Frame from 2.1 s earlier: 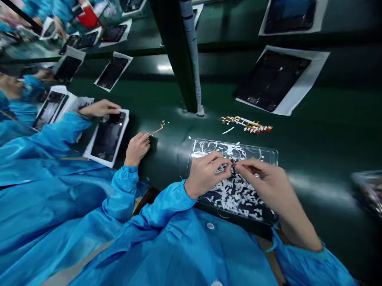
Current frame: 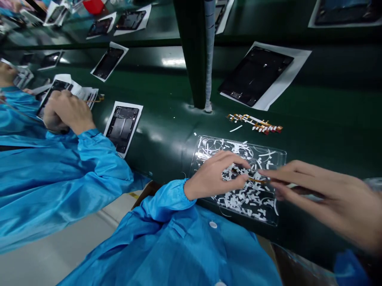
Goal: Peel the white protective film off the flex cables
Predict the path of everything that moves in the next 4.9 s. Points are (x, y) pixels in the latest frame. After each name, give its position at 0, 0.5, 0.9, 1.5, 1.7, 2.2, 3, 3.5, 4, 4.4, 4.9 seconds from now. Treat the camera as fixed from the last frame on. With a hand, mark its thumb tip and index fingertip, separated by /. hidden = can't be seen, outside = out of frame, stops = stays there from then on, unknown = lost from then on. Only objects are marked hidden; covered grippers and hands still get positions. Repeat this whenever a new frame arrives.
orange flex cable: (257, 180) (253, 164) (251, 165) (247, 161) (246, 158) (246, 155) (240, 152) (243, 157) (156, 134) (157, 130) (157, 130)
left hand: (246, 177)/(248, 170) (252, 169)/(251, 163) (251, 168)/(257, 160) (249, 165)/(248, 153) (248, 159)/(242, 149) (245, 154)/(242, 142) (238, 156)/(235, 135) (233, 155)/(235, 143) (149, 135)/(148, 132) (164, 137)/(168, 135) (243, 130)/(242, 130)
right hand: (272, 186)/(255, 170) (267, 175)/(254, 157) (259, 172)/(255, 168) (252, 169)/(249, 164) (250, 167)/(248, 163) (249, 166)/(251, 162) (243, 159)/(245, 155) (256, 159)/(256, 160) (263, 131)/(262, 132) (244, 150)/(240, 151) (254, 118)/(254, 115)

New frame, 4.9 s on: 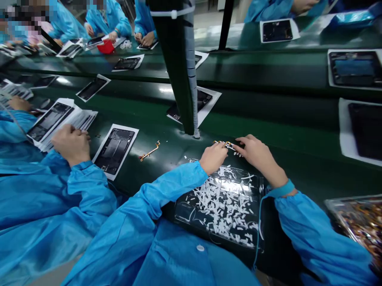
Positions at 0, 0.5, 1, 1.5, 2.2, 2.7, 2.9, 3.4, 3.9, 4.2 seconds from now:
orange flex cable: hidden hidden hidden hidden (286, 168) (238, 187) (229, 183) (223, 186) (229, 191) (226, 188)
left hand: (227, 155)/(226, 155) (229, 174)/(230, 172) (225, 155)/(225, 156) (224, 170)/(233, 175) (252, 168)/(257, 154) (236, 187)/(237, 183) (227, 184)/(230, 181) (213, 185)/(215, 185) (225, 195)/(228, 189) (223, 189)/(225, 187)
right hand: (235, 145)/(235, 142) (237, 144)/(238, 146) (241, 144)/(238, 140) (241, 147)/(238, 147) (286, 163)/(282, 163) (242, 192)/(239, 187) (231, 191)/(228, 186) (230, 194)/(229, 191) (232, 197)/(231, 198) (227, 193)/(225, 190)

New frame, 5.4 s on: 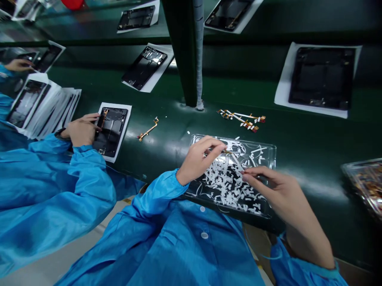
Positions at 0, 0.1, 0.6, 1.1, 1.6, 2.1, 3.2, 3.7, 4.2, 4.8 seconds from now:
orange flex cable: (234, 159) (234, 160) (242, 169) (260, 176) (250, 168) (249, 170) (241, 158) (237, 156) (196, 147) (162, 140)
left hand: (224, 148)/(227, 149) (222, 148)/(227, 145) (235, 165)/(234, 167) (256, 181)/(259, 168) (245, 170)/(246, 169) (249, 171)/(250, 170) (244, 165)/(241, 149) (225, 157)/(231, 143) unknown
right hand: (243, 176)/(241, 174) (244, 176)/(242, 175) (250, 177)/(244, 172) (262, 181)/(275, 142) (263, 175)/(259, 153) (257, 174)/(257, 173) (246, 173)/(242, 161) (251, 168)/(254, 168) (238, 125)/(244, 119) (243, 124)/(243, 123)

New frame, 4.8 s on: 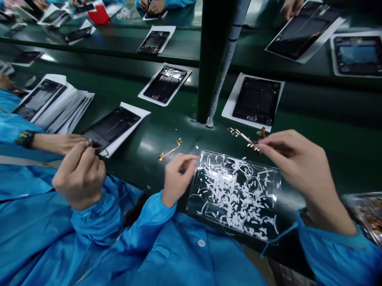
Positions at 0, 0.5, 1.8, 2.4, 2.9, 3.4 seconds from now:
orange flex cable: (258, 143) (259, 176) (261, 182) (250, 187) (246, 186) (239, 184)
left hand: (194, 162)/(198, 158) (254, 182)/(255, 177) (252, 185)/(258, 180) (247, 186)/(250, 184) (240, 185)/(247, 181) (230, 176)/(234, 178)
right hand: (256, 147)/(256, 146) (263, 183)/(260, 182) (261, 188)/(254, 188) (252, 192)/(241, 187) (253, 194)/(246, 191) (248, 197)/(243, 193)

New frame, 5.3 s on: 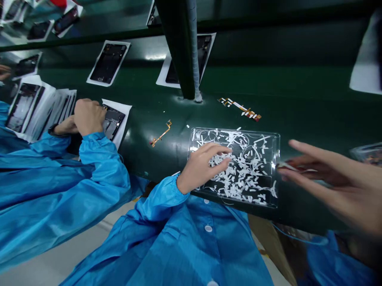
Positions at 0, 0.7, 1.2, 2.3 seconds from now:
orange flex cable: hidden (246, 158) (243, 158) (234, 153)
left hand: (230, 160)/(232, 153) (245, 161)/(246, 160) (243, 161)/(240, 162) (231, 157)/(233, 158)

